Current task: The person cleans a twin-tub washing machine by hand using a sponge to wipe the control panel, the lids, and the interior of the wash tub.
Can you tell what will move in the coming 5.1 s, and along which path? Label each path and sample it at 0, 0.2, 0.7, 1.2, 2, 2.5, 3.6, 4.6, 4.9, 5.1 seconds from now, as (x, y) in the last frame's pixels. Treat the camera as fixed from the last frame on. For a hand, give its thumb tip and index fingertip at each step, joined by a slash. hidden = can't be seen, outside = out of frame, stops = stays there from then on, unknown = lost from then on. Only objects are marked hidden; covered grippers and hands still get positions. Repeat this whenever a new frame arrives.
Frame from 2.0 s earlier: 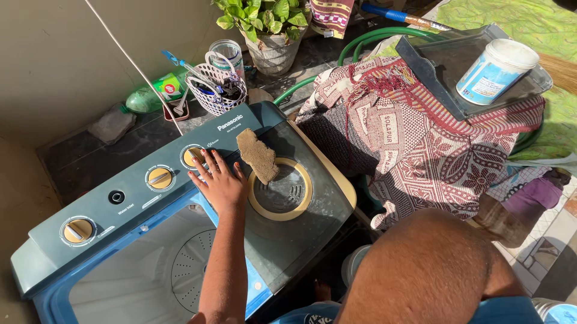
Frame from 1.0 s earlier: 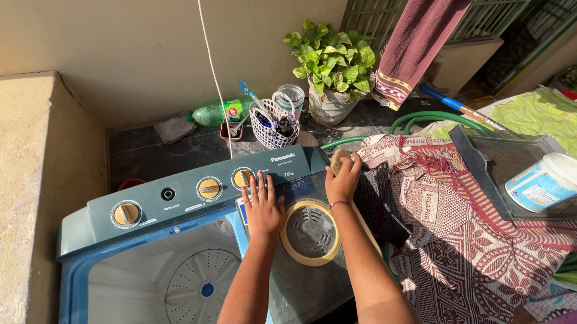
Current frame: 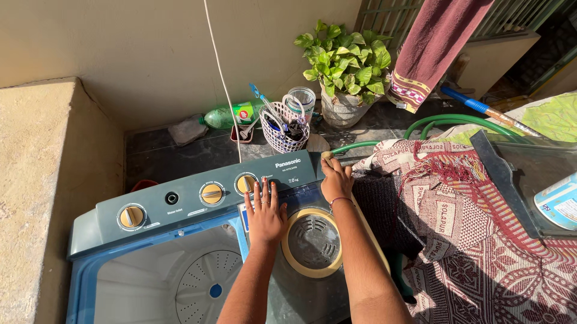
tan sponge: (326, 157) (338, 164) (353, 193) (366, 238) (351, 248) (298, 194) (259, 249) (346, 224) (325, 196) (299, 193)
left hand: (283, 204)/(270, 182) (283, 203)/(270, 181) (285, 201)/(279, 181) (335, 239)/(341, 219) (309, 228)/(310, 204) (260, 237)/(255, 215) (252, 215)/(251, 193) (282, 207)/(274, 189) stops
right hand: (327, 176)/(321, 161) (339, 180)/(331, 167) (350, 208)/(344, 194) (363, 260)/(355, 240) (350, 272)/(343, 251) (295, 209)/(291, 194) (260, 273)/(247, 256) (349, 240)/(339, 225) (320, 208)/(315, 196) (295, 208)/(289, 199)

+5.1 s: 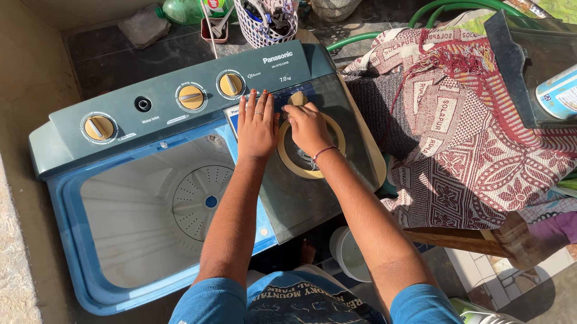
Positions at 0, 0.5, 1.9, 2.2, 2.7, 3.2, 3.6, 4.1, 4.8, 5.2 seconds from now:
tan sponge: (298, 100) (315, 94) (272, 94) (310, 81) (360, 107) (325, 175) (274, 167) (258, 163) (319, 179) (370, 173)
smoky transparent lid with yellow ring: (313, 157) (313, 157) (313, 157) (313, 157) (313, 157) (313, 157) (313, 157) (313, 157) (313, 157) (315, 140)
left hand: (276, 114)/(268, 94) (269, 112)/(262, 92) (273, 111)/(254, 90) (275, 110)/(255, 90) (275, 110)/(256, 91) (267, 119)/(263, 104) (261, 179)/(263, 155) (261, 210)/(257, 183) (291, 219)/(272, 192) (295, 226)/(286, 187)
right hand: (293, 117)/(286, 108) (314, 117)/(316, 93) (289, 106)/(279, 104) (323, 94)/(313, 90) (358, 119)/(359, 107) (329, 191)/(322, 176) (282, 188)/(271, 174) (266, 185)/(254, 165) (325, 201)/(315, 182) (368, 191)/(365, 173)

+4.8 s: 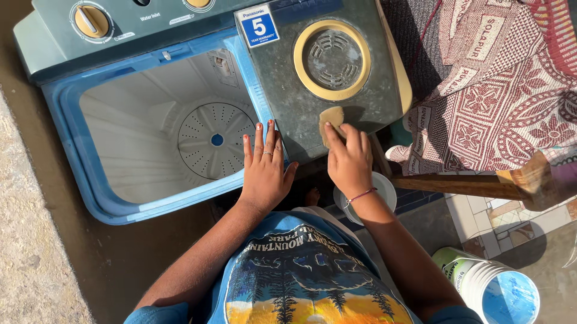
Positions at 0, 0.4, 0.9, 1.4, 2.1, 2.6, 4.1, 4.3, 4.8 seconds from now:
tan sponge: (332, 123) (390, 121) (436, 89) outside outside (398, 17) (299, 40) (367, 32) (289, 44)
smoky transparent lid with yellow ring: (330, 74) (336, 76) (364, 91) outside outside outside stops
left hand: (295, 164)/(277, 133) (298, 172)/(294, 128) (311, 193)/(327, 182) (340, 69)/(363, 50) outside (298, 106)/(264, 58) (282, 90)/(253, 57) (294, 99)/(274, 56) (285, 78)/(269, 44)
right hand: (335, 149)/(327, 126) (384, 142)/(385, 121) (414, 123)/(435, 92) outside (465, 34)/outside (389, 61)/(398, 16) (316, 62)/(294, 47) (358, 58)/(353, 37) (307, 72)/(285, 53)

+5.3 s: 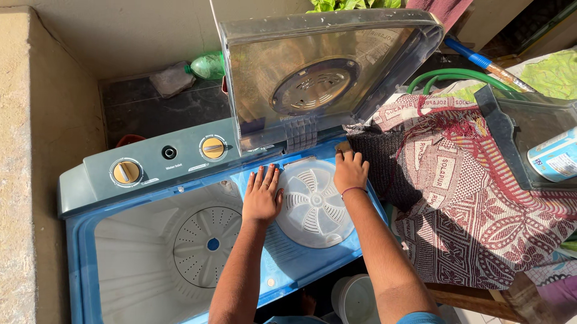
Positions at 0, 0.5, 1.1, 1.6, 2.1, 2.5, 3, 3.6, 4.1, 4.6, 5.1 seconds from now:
tan sponge: (343, 149) (364, 185) (308, 214) (287, 219) (294, 212) (350, 180) (351, 215) (362, 211) (382, 207) (377, 205) (359, 200)
round translucent white spin cover: (316, 202) (316, 202) (316, 202) (316, 202) (316, 202) (316, 202) (316, 202) (321, 195) (321, 188) (322, 133) (308, 130)
left hand: (281, 190)/(275, 168) (282, 184)/(277, 163) (286, 185)/(277, 164) (278, 186)/(276, 167) (272, 188)/(274, 170) (271, 187)/(272, 171) (296, 211)/(298, 197) (349, 240)/(343, 225) (349, 225)/(341, 206) (320, 130)/(311, 127) (293, 176)/(292, 149)
right hand: (340, 165)/(337, 152) (361, 205)/(359, 188) (320, 232)/(303, 222) (303, 240)/(285, 233) (309, 233)/(291, 220) (351, 200)/(343, 182) (348, 217)/(348, 196) (361, 215)/(363, 191) (381, 209)/(386, 186) (378, 208)/(383, 186) (355, 200)/(361, 181)

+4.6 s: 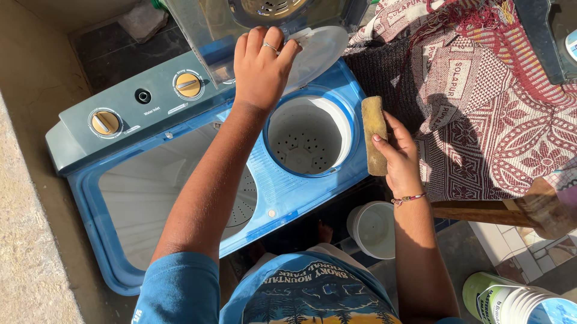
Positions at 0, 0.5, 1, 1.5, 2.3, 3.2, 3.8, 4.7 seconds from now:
tan sponge: (374, 135) (356, 133) (304, 121) (294, 111) (337, 107) (323, 117) (293, 115) (278, 132)
left hand: (300, 51)/(289, 46) (283, 114)/(276, 81) (283, 135)/(266, 111) (281, 136)/(262, 113) (282, 134)/(265, 112) (276, 139)/(264, 114) (275, 138)/(261, 116) (189, 214)/(166, 186)
right hand: (374, 137)/(381, 113) (352, 134)/(359, 113) (306, 139)/(301, 120) (297, 124)/(296, 116) (328, 122)/(337, 116) (318, 115)/(337, 109) (288, 116)/(292, 104) (279, 138)/(264, 122)

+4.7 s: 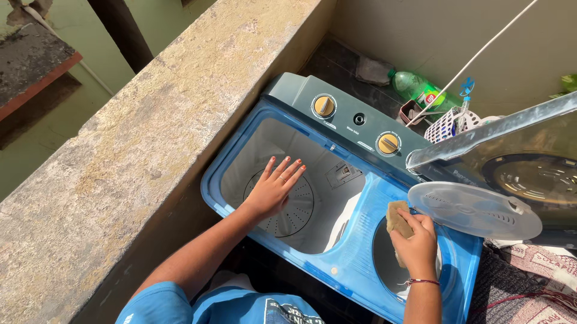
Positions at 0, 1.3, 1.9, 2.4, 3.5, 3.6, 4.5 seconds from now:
tan sponge: (398, 227) (279, 83) (245, 135) (275, 127) (252, 203) (255, 205) (334, 177)
left hand: (284, 196)/(302, 167) (244, 153)/(244, 132) (248, 165)/(230, 133) (250, 172)/(233, 136) (244, 168)/(239, 146) (250, 166)/(243, 146) (266, 171)/(267, 140)
right hand: (394, 231)/(398, 211) (279, 100)/(276, 85) (246, 150)/(245, 136) (275, 131)/(275, 109) (249, 200)/(244, 194) (255, 202)/(243, 196) (348, 192)/(332, 179)

